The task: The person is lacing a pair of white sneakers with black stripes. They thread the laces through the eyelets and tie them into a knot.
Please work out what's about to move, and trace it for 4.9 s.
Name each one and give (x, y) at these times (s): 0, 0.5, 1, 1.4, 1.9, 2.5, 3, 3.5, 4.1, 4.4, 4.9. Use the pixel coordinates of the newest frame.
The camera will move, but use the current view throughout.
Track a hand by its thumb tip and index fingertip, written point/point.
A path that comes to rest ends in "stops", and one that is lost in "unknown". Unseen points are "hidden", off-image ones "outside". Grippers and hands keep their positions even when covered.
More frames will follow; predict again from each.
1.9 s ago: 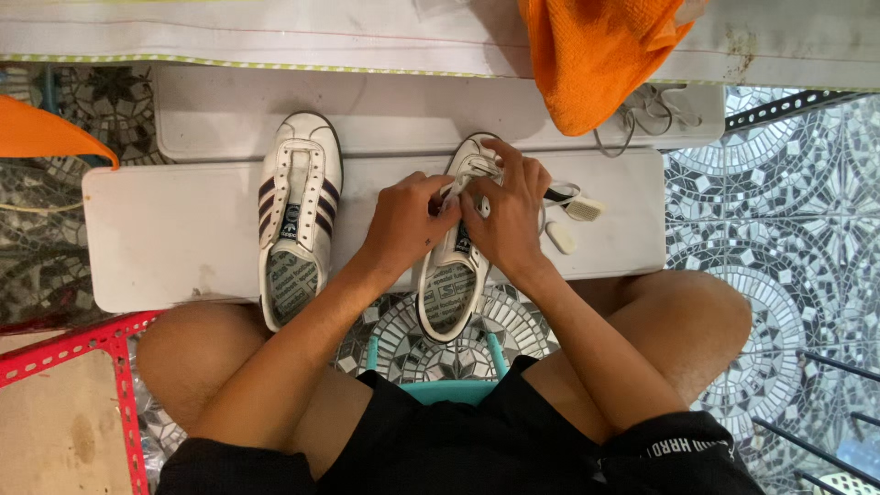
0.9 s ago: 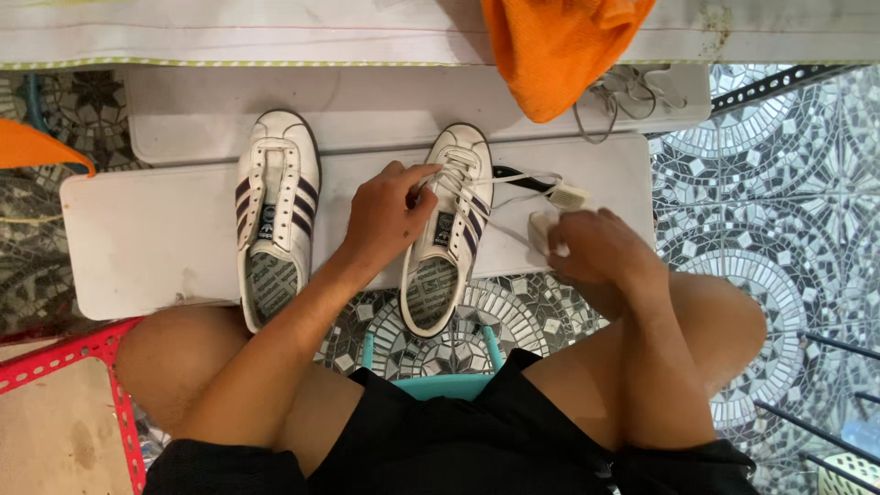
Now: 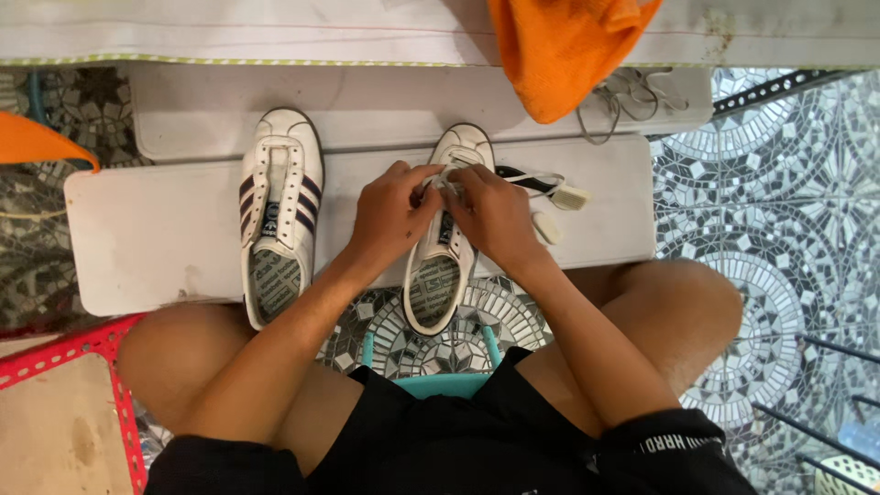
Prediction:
white flat shoelace: (450, 182) (466, 182) (465, 185) (449, 178) (458, 182) (459, 181) (448, 179) (456, 184) (451, 197) (434, 184) (405, 152)
left hand: (431, 186)/(441, 168) (425, 186)/(436, 170) (425, 187)/(437, 171) (428, 188)/(439, 172) (426, 187)/(436, 172) (428, 187)/(439, 169) (426, 186)/(435, 170) (426, 185)/(437, 172) (429, 175)/(429, 177) (376, 127)/(382, 155) (291, 102)/(299, 136)
right hand: (448, 192)/(450, 181) (488, 232)/(513, 233) (525, 222)/(536, 219) (447, 192)/(448, 184) (501, 235)/(528, 232) (470, 202)/(475, 197) (458, 203)/(465, 210) (473, 217)/(484, 219) (483, 272)/(493, 276) (515, 268)/(507, 268) (534, 202)/(537, 204)

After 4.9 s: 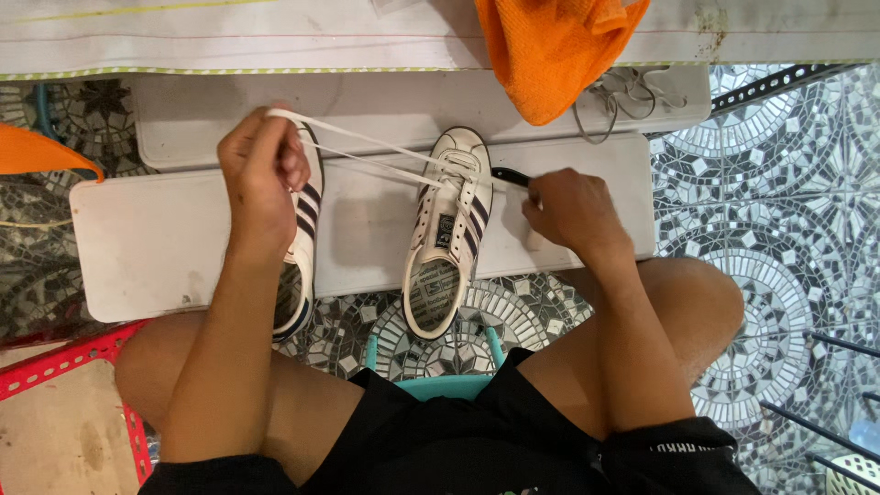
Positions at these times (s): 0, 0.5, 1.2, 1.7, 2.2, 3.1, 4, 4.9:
white flat shoelace: (401, 158) (348, 165) (372, 173) (384, 188) (452, 194) (441, 185) (444, 202) (397, 185)
left hand: (287, 112)/(295, 145) (173, 104)/(189, 136) (171, 110)/(187, 121) (314, 124)/(321, 123) (443, 197)/(444, 200) (408, 169)/(414, 150) (423, 207)/(410, 200) (334, 138)/(300, 109)
right hand: (532, 204)/(535, 206) (455, 217)/(485, 228) (495, 214)/(505, 221) (508, 216)/(501, 198) (487, 290)/(482, 288) (506, 274)/(507, 273) (523, 257)/(513, 264) (480, 207)/(477, 230)

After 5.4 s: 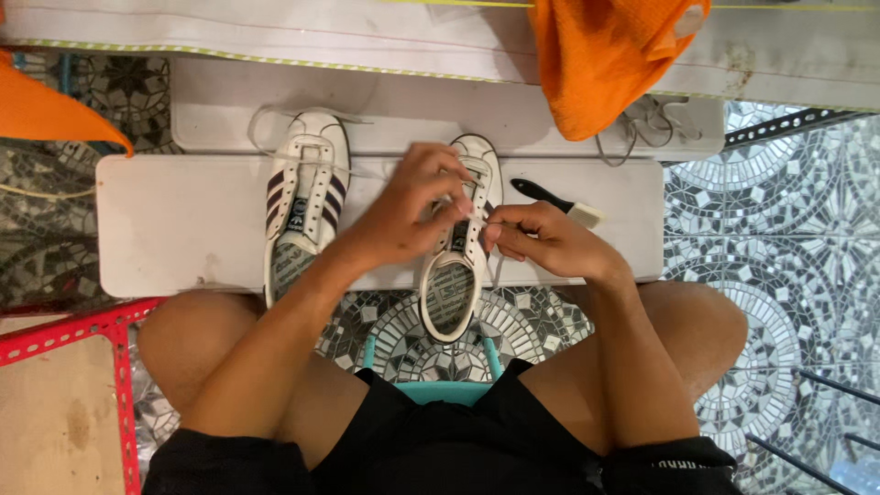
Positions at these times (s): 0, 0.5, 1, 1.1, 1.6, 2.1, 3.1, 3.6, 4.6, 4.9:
white flat shoelace: (470, 199) (430, 170) (433, 157) (433, 156) (473, 176) (471, 180) (473, 178) (480, 181) (477, 183) (453, 187)
left hand: (467, 207)/(452, 210) (314, 103)/(319, 116) (318, 87)/(328, 110) (325, 92)/(334, 112) (458, 196)/(461, 195) (466, 199)/(469, 197) (471, 204)/(477, 197) (483, 203)/(484, 194) (477, 199)/(472, 202) (424, 184)/(418, 192)
right hand: (491, 231)/(486, 253) (532, 218)/(526, 243) (523, 201)/(513, 211) (525, 197)/(510, 206) (503, 196)/(498, 200) (495, 192)/(485, 186) (499, 201)/(492, 186) (501, 202)/(505, 196) (486, 217)/(504, 202) (481, 219)/(495, 198)

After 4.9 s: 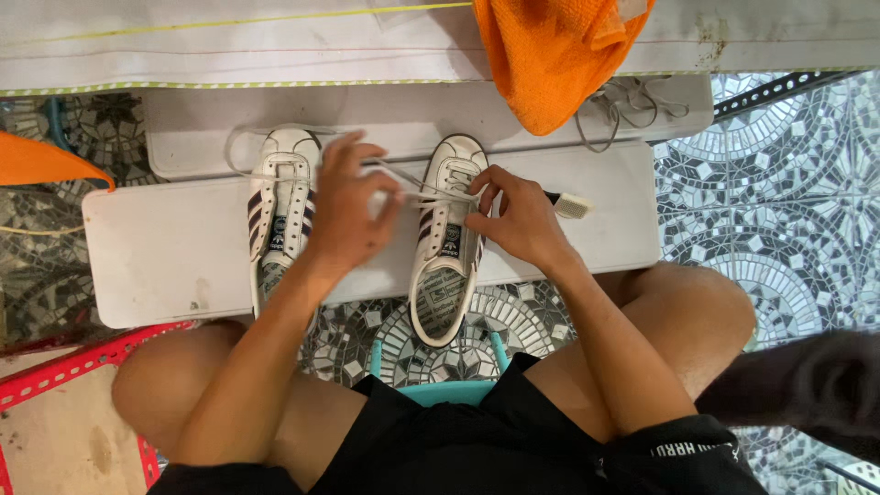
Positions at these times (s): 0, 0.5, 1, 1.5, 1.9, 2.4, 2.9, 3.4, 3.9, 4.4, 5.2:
white flat shoelace: (430, 190) (395, 196) (422, 198) (434, 196) (426, 199) (379, 196) (406, 204) (443, 196) (409, 197) (419, 207) (439, 196)
left hand: (400, 190)/(395, 198) (270, 202)/(266, 197) (394, 200)/(399, 198) (388, 209)/(382, 209) (374, 208)/(369, 207) (181, 209)/(162, 202) (357, 190)/(366, 182) (431, 196)/(428, 197) (354, 194)/(355, 199) (326, 253)/(323, 254) (446, 221)/(422, 206)
right hand: (462, 219)/(475, 197) (458, 214)/(466, 204) (466, 217)/(472, 207) (470, 218)/(479, 199) (471, 219)/(484, 196) (465, 218)/(489, 197) (470, 219)/(477, 201) (469, 220)/(488, 204) (470, 219)/(482, 201) (468, 218)/(472, 192) (477, 229)/(475, 192)

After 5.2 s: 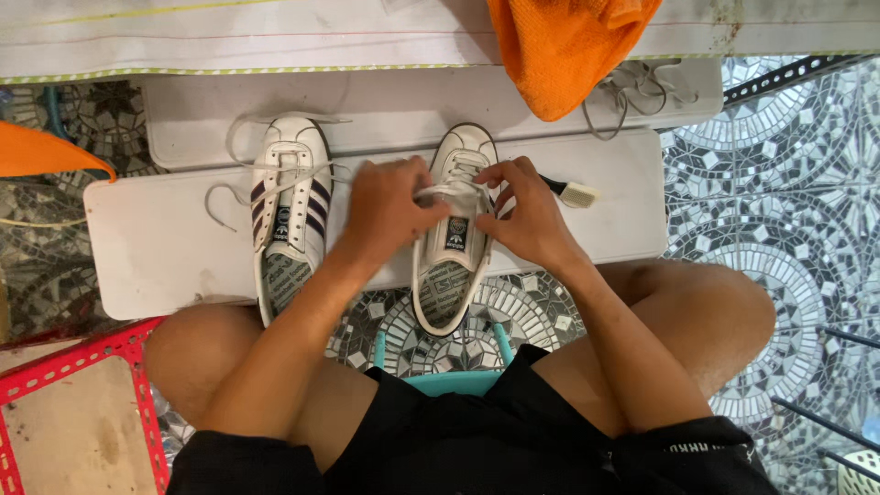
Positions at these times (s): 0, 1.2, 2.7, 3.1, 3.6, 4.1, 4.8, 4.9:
white flat shoelace: (443, 187) (458, 194) (447, 201) (451, 204) (448, 207) (447, 211) (456, 205) (463, 206)
left hand: (450, 212)/(426, 197) (445, 222)/(425, 235) (442, 243)/(431, 256) (446, 253)/(432, 266) (452, 250)/(428, 266) (446, 269)/(422, 280) (339, 134)/(325, 168) (341, 124)/(333, 164)
right hand: (482, 220)/(480, 182) (479, 223)/(471, 185) (474, 205)/(463, 199) (472, 214)/(459, 207) (469, 218)/(458, 211) (465, 221)/(462, 213) (662, 124)/(645, 157) (706, 116)/(718, 170)

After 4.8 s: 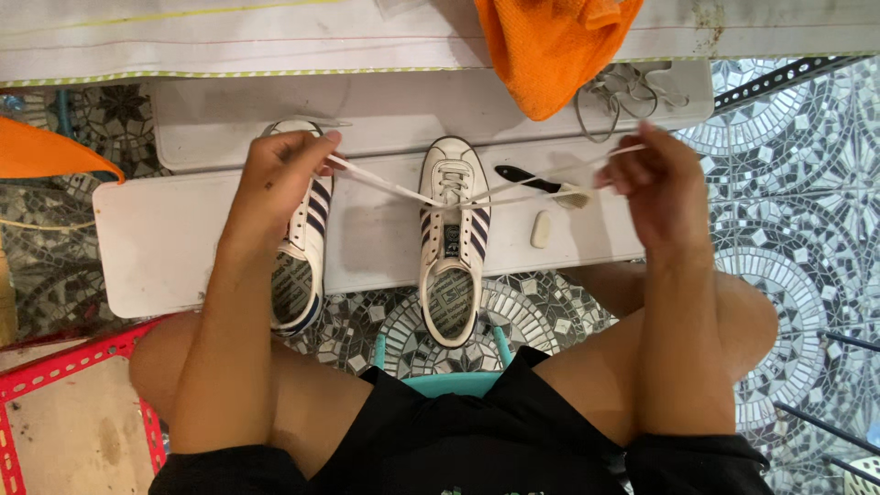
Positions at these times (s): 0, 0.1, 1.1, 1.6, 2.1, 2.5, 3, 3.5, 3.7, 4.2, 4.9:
white flat shoelace: (451, 203) (457, 205) (474, 201) (501, 204) (501, 203) (465, 188) (441, 171) (383, 173) (368, 175) (384, 168) (407, 151)
left hand: (338, 135)/(325, 168) (340, 126)/(332, 163) (387, 152)/(391, 143) (446, 192)/(417, 218) (453, 172)/(463, 149) (470, 186)/(488, 211) (389, 139)/(395, 141) (187, 131)/(186, 144) (132, 129)/(139, 149) (241, 130)/(239, 140) (181, 95)/(191, 94)
right hand: (649, 126)/(633, 157) (690, 118)/(703, 170) (739, 102)/(710, 120) (713, 112)/(682, 137) (686, 102)/(657, 130) (497, 201)/(481, 227) (492, 197)/(481, 219) (494, 199)/(496, 197) (484, 199)/(483, 202) (517, 190)/(520, 215) (545, 168)/(554, 207)

